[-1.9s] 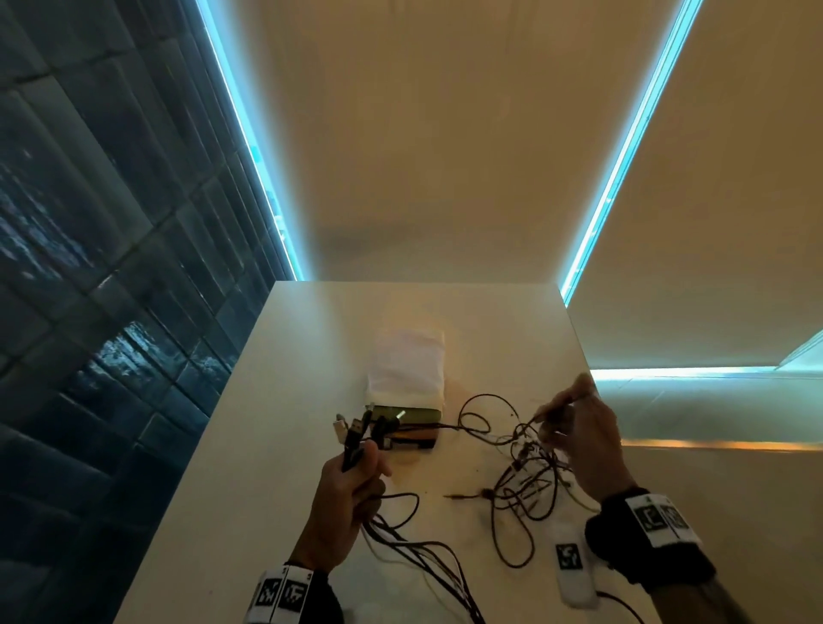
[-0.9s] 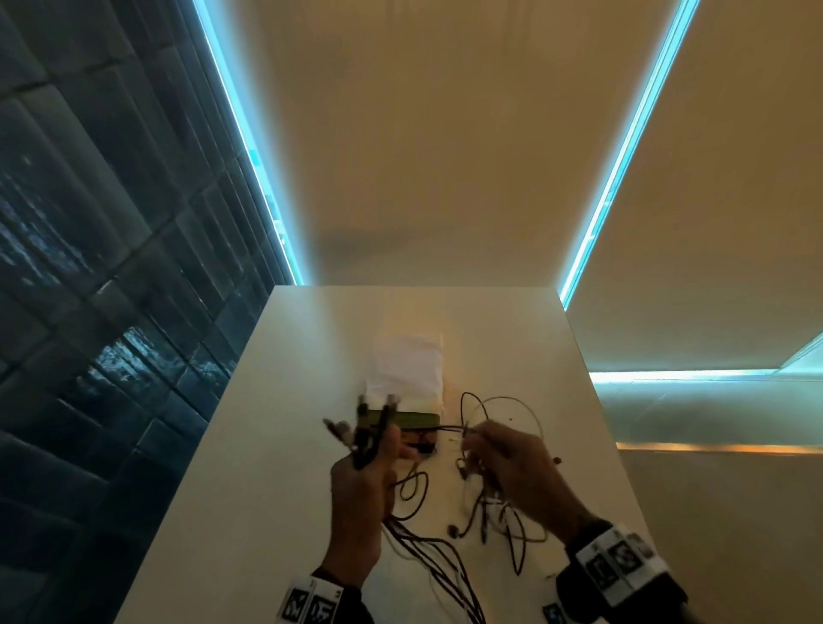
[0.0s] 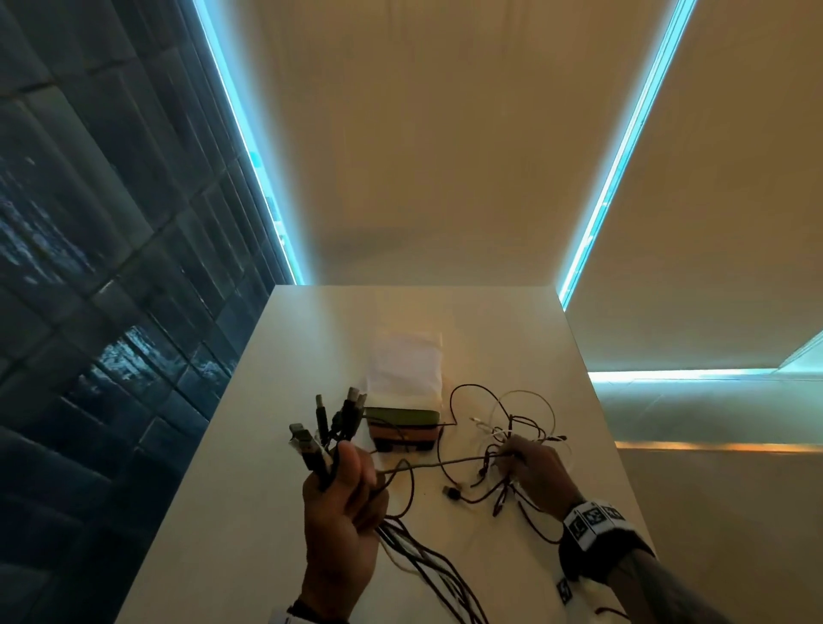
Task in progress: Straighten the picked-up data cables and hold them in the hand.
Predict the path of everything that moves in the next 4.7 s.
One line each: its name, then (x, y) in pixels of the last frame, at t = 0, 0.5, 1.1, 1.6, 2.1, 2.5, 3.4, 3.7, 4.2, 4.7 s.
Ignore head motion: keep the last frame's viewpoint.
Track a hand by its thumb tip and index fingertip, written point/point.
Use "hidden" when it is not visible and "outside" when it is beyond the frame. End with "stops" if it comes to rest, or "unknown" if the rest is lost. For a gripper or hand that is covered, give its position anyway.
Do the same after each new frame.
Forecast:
bundle of black data cables: (364, 504) (391, 484) (404, 475) (375, 491) (377, 491) (404, 480) (362, 502) (357, 504) (400, 488) (400, 482)
tangle of black and white cables: (499, 457) (476, 459) (467, 469) (492, 447) (478, 448) (462, 449) (484, 441) (473, 447) (448, 449) (447, 451)
left hand: (358, 452)/(367, 485) (411, 421)/(406, 412) (422, 420)/(429, 421) (392, 462)/(395, 465) (393, 426)/(391, 442) (418, 410)/(421, 416) (373, 456)/(380, 465) (365, 434)/(363, 454) (419, 413)/(415, 413) (412, 423)/(422, 429)
right hand: (502, 460)/(500, 463) (464, 411)/(459, 421) (450, 450)/(448, 451) (492, 463)/(483, 464) (481, 396)/(477, 413) (447, 444)/(437, 452) (478, 444)/(475, 445) (475, 420)/(475, 432) (433, 445)/(421, 441) (453, 460)/(446, 467)

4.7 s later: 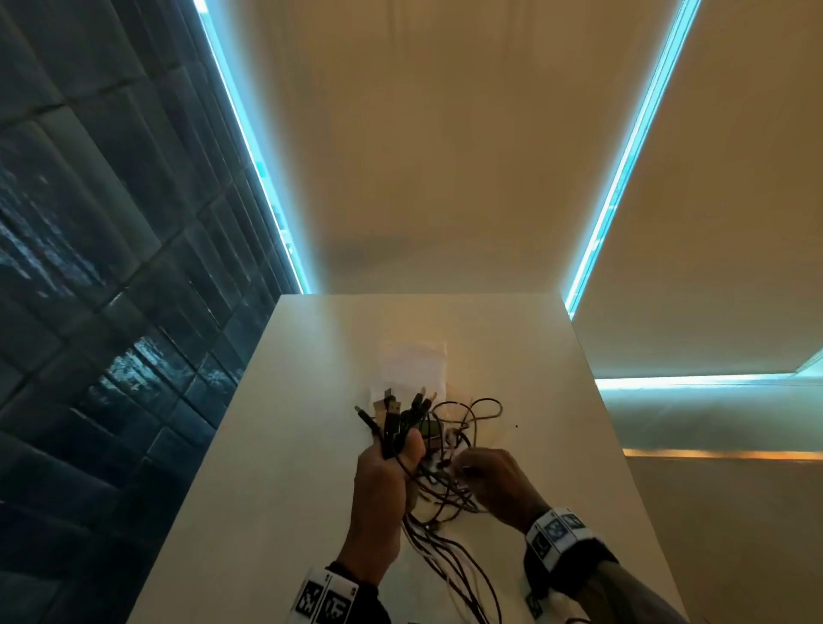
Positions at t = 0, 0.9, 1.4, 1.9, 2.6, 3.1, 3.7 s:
bundle of black data cables: (403, 495) (386, 501) (372, 509) (382, 510) (363, 508) (386, 521) (389, 525)
left hand: (414, 435)/(425, 442) (412, 433)/(418, 454) (395, 454)/(408, 438) (400, 446)/(432, 444) (379, 439)/(376, 476) (409, 461)/(405, 506) (415, 454)/(421, 493)
right hand: (457, 472)/(450, 479) (463, 520)/(451, 504) unknown

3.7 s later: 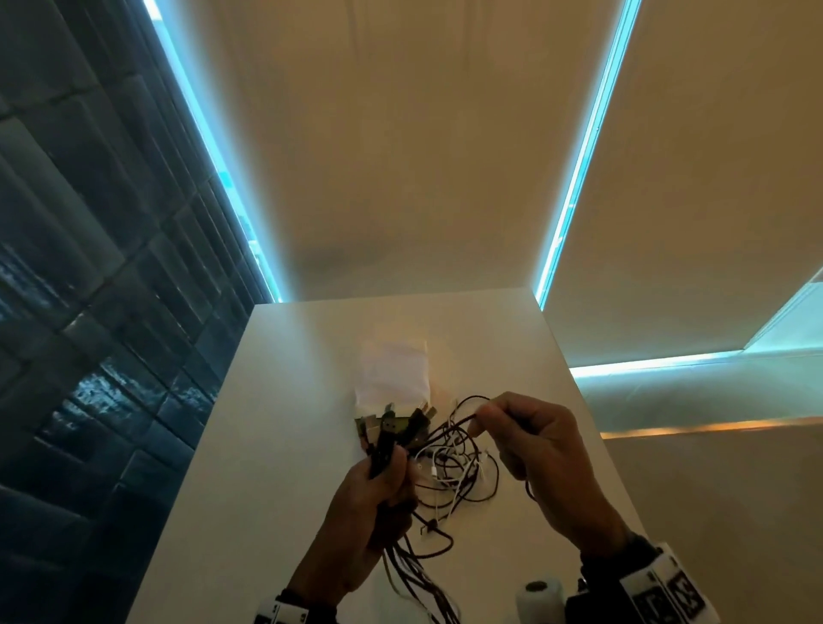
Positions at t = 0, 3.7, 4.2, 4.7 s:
bundle of black data cables: (388, 515) (343, 448) (335, 475) (317, 485)
left hand: (409, 444)/(417, 481) (364, 399)/(311, 417) (349, 426)/(310, 442) (334, 437)/(295, 457)
right hand: (482, 405)/(473, 432) (413, 492)/(436, 529) unknown

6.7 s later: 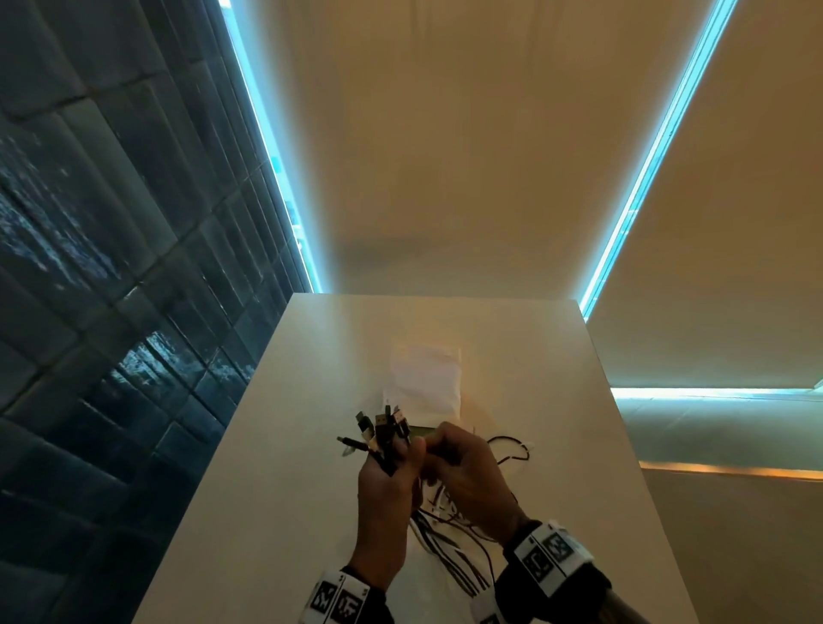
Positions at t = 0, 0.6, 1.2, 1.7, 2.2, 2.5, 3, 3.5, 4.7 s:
bundle of black data cables: (405, 502) (388, 505) (373, 514) (336, 534) (398, 515) (407, 513) (366, 520) (344, 515) (376, 498)
tangle of black and white cables: (463, 495) (455, 509) (462, 531) (493, 489) (467, 501) (450, 530) (467, 527) (474, 505) (473, 521)
left hand: (420, 442)/(418, 451) (397, 443)/(397, 467) (350, 439)/(365, 490) (342, 471)/(315, 509) (417, 440)/(433, 458) (427, 443)/(434, 455) (379, 457)/(362, 497) (350, 463)/(355, 490) (380, 456)/(364, 470)
right hand: (419, 453)/(417, 453) (429, 473)/(422, 467) (461, 488)/(457, 485) (516, 456)/(526, 473) (450, 441)/(453, 462) (426, 479)/(416, 480) (465, 490)/(467, 496) (485, 484)/(479, 485) (453, 499)/(451, 508)

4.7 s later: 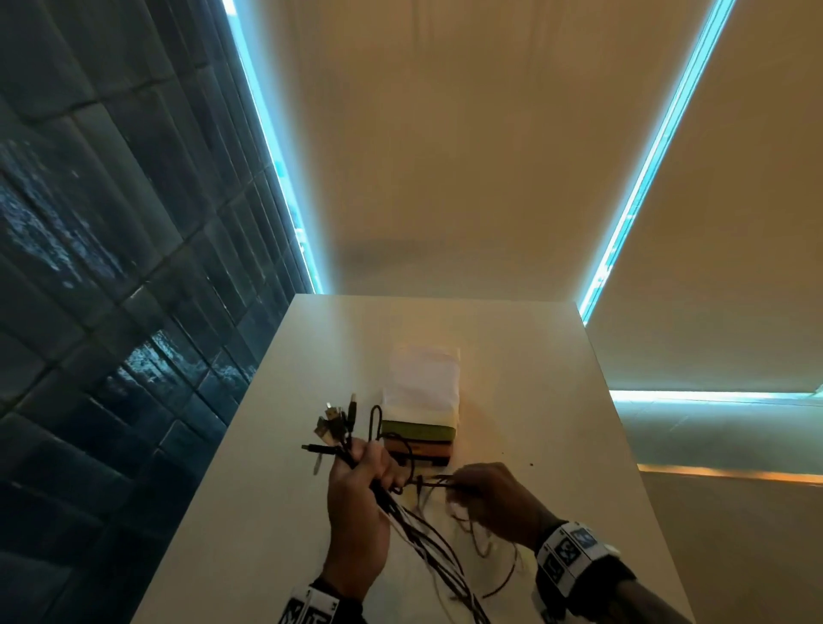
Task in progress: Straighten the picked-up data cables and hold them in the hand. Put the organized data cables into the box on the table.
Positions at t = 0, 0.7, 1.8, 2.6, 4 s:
bundle of black data cables: (375, 489) (344, 514) (400, 494) (369, 492) (352, 498)
tangle of black and white cables: (469, 512) (475, 461) (452, 503) (473, 487) (452, 508)
left hand: (380, 448)/(364, 461) (348, 465)/(334, 480) (401, 448)/(393, 457) (377, 449)/(357, 455) (370, 436)/(343, 457)
right hand: (451, 493)/(449, 502) (476, 470)/(480, 473) (436, 485)/(426, 488) (498, 470)/(473, 430) (365, 556)/(380, 578)

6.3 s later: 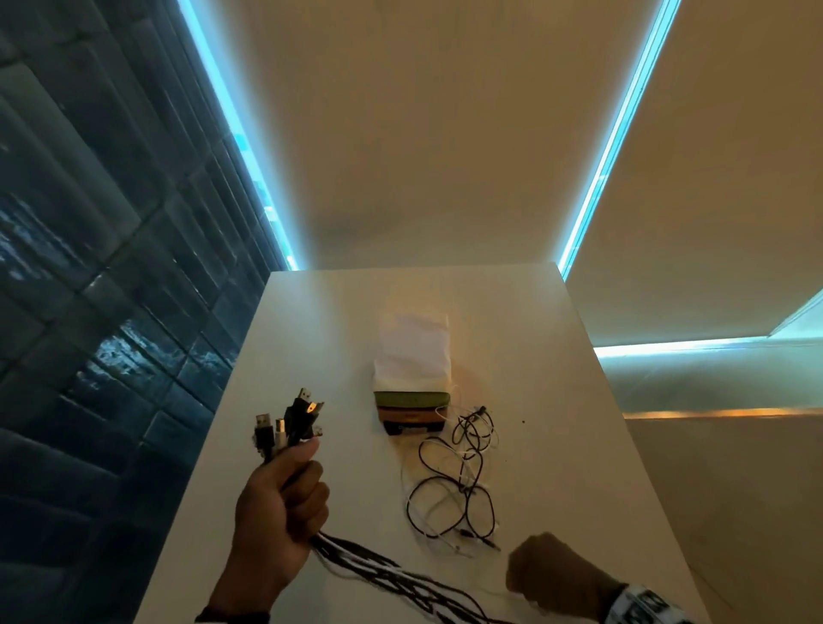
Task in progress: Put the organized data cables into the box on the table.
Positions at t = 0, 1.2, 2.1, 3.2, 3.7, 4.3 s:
bundle of black data cables: (306, 521) (321, 516) (341, 519) (379, 492) (352, 488) (349, 497)
tangle of black and white cables: (458, 476) (445, 442) (448, 444) (446, 445) (450, 460) (457, 447)
left hand: (313, 449)/(295, 462) (340, 451)/(315, 474) (364, 460)/(337, 480) (392, 433)/(407, 448) (325, 424)/(348, 449) (315, 425)/(340, 457)
right hand: (565, 585)/(569, 606) (431, 449)/(429, 462) (436, 515)/(433, 512) (400, 451)/(401, 459) (445, 460)/(447, 460) (469, 437)/(471, 432)

